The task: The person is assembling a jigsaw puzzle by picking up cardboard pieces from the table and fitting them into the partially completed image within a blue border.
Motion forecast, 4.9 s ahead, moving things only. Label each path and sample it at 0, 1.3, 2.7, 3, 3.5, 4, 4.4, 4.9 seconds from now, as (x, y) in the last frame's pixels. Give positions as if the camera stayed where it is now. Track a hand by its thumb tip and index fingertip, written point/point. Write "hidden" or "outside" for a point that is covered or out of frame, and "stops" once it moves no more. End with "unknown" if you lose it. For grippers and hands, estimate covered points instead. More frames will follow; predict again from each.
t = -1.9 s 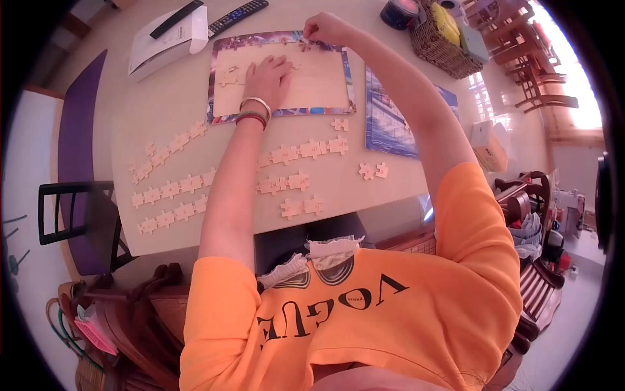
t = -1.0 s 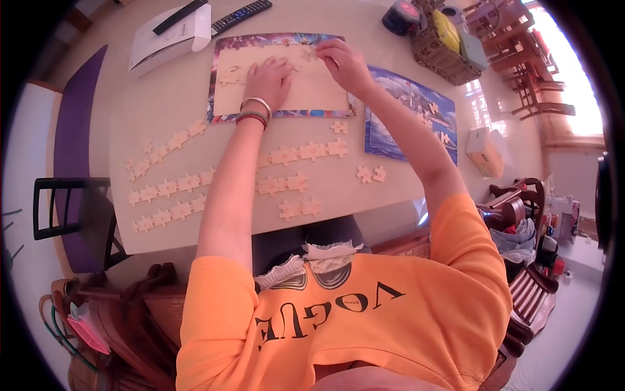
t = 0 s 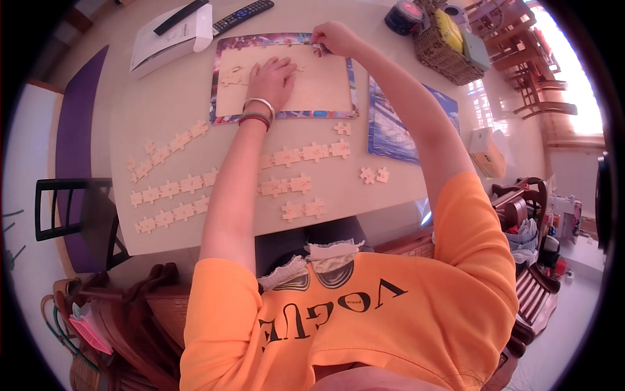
purple patterned jigsaw piece: (318, 49) (320, 49) (317, 71) stops
right hand: (315, 40)/(313, 41) (316, 54)/(316, 43) (333, 57)/(332, 50) (328, 58)/(327, 49) (333, 50)/(327, 47) (334, 49)/(337, 59) (333, 53)/(335, 63) (330, 56)/(330, 63)

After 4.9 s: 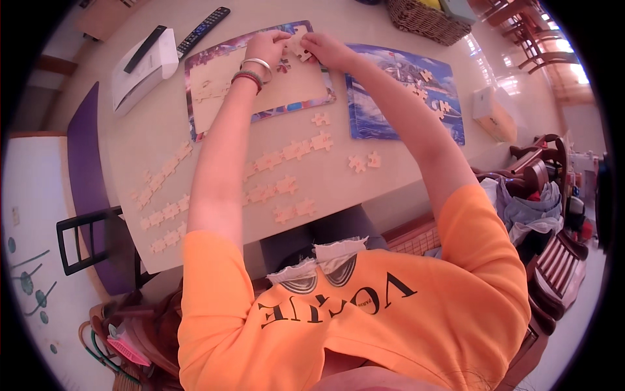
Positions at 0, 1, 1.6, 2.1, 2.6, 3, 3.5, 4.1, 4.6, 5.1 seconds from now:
purple patterned jigsaw piece: (283, 65) (283, 65) (283, 65) (283, 65) (283, 65) (275, 70) (288, 51) (290, 56) (285, 66) (284, 66)
tan-backed jigsaw piece: (300, 48) (297, 45) (301, 48) (300, 39) (299, 31) stops
left hand: (285, 40)/(290, 37) (281, 42)/(288, 37) (287, 43)/(291, 40) (290, 84)/(288, 66) (285, 84)/(283, 64) (266, 79)/(264, 62) (236, 83)/(239, 79) (236, 83)/(243, 76) (234, 90)/(229, 81) (246, 93)/(242, 89)
right hand: (300, 45)/(303, 51) (298, 41)/(295, 48) (297, 50)/(300, 54) (300, 35)/(299, 32) (300, 43)/(303, 38) (279, 73)/(271, 63) (290, 46)/(285, 42) (290, 47)/(285, 44) (289, 55)/(283, 48) (287, 55)/(282, 47)

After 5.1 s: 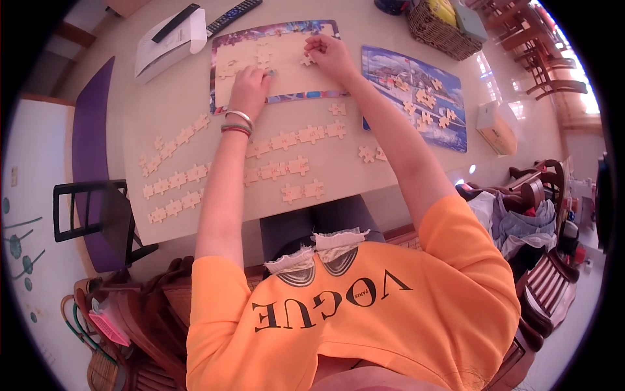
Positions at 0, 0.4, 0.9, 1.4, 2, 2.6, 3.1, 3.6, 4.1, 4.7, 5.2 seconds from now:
purple patterned jigsaw piece: (308, 60) (304, 63) (303, 67) stops
blue jigsaw piece: (270, 72) (257, 74) (260, 69) (264, 70) (265, 70) (265, 70) (268, 70) (303, 34) (314, 34) (309, 36) (308, 36)
left hand: (268, 78)/(265, 75) (254, 70)/(253, 68) (260, 73)/(261, 69) (261, 74)/(264, 70) (262, 74)/(263, 70) (262, 73)/(263, 70) (262, 72)/(263, 69) (263, 75)/(263, 70) (266, 73)/(265, 69) (299, 41)/(300, 36) (301, 39)/(303, 36)
right hand: (311, 50)/(307, 42) (308, 53)/(303, 45) (266, 72)/(267, 63) (326, 40)/(326, 36) (330, 38)/(324, 29) (311, 48)/(315, 26) (275, 72)/(274, 68) (309, 35)/(308, 33) (316, 37)/(314, 30) stops

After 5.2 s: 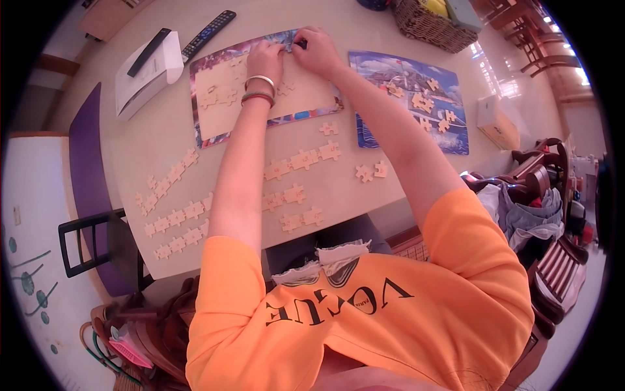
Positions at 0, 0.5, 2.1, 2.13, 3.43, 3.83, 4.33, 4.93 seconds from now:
purple patterned jigsaw piece: (286, 88) (286, 88) (286, 88) (286, 88) (286, 88) (286, 88) (286, 88) (283, 60)
left hand: (282, 51)/(283, 47) (282, 50)/(279, 44) (282, 50)/(275, 46) (282, 50)/(275, 46) (289, 55)/(288, 50) (282, 47)/(280, 41) (254, 103)/(253, 90) (253, 101)/(254, 89)
right hand: (296, 45)/(296, 41) (296, 44)/(296, 43) (297, 44)/(296, 44) (297, 44)/(296, 44) (298, 48)/(297, 38) (300, 42)/(297, 33) (291, 82)/(284, 70) (283, 64)/(286, 59)

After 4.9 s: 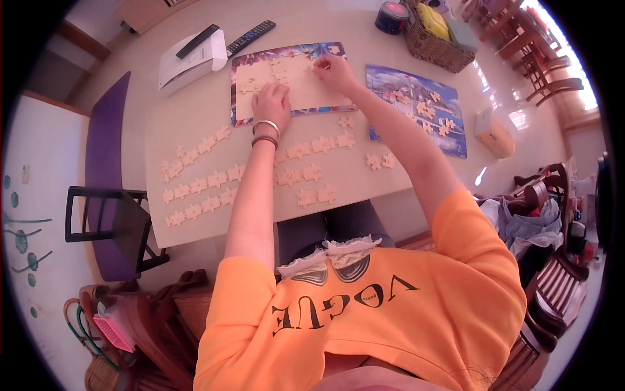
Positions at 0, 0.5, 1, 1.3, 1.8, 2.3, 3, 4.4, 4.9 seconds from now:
purple patterned jigsaw piece: (314, 66) (295, 69) (302, 68) (302, 69) (307, 66) (312, 63) (314, 63) (307, 57) (307, 52)
right hand: (314, 71)/(317, 67) (300, 52)/(297, 50) (300, 71)/(296, 65) (301, 73)/(298, 64) (296, 76)/(300, 72) (316, 61)/(313, 58) (320, 61)/(315, 58) (312, 60)/(313, 61) (310, 57)/(311, 53)

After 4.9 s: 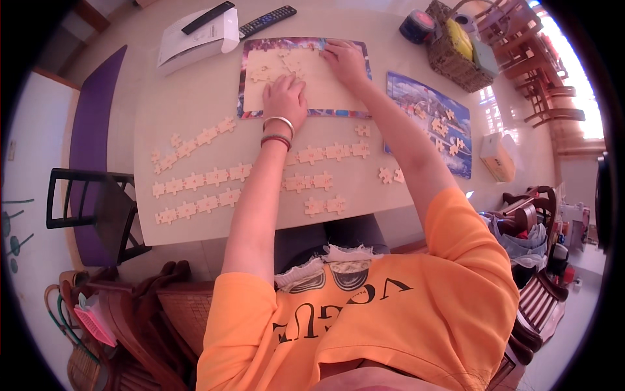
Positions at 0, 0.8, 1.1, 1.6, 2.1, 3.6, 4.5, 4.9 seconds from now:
blue and orange jigsaw piece: hidden hidden hidden hidden (308, 75) (313, 96) stops
dark red jigsaw piece: hidden hidden hidden (307, 67) (316, 67) (307, 50) stops
right hand: (325, 52)/(326, 48) (307, 60)/(309, 54) (282, 65)/(281, 46) (301, 72)/(303, 65) (311, 66)/(312, 67) (315, 54)/(311, 50) (309, 54)/(314, 49) (310, 53)/(315, 47)

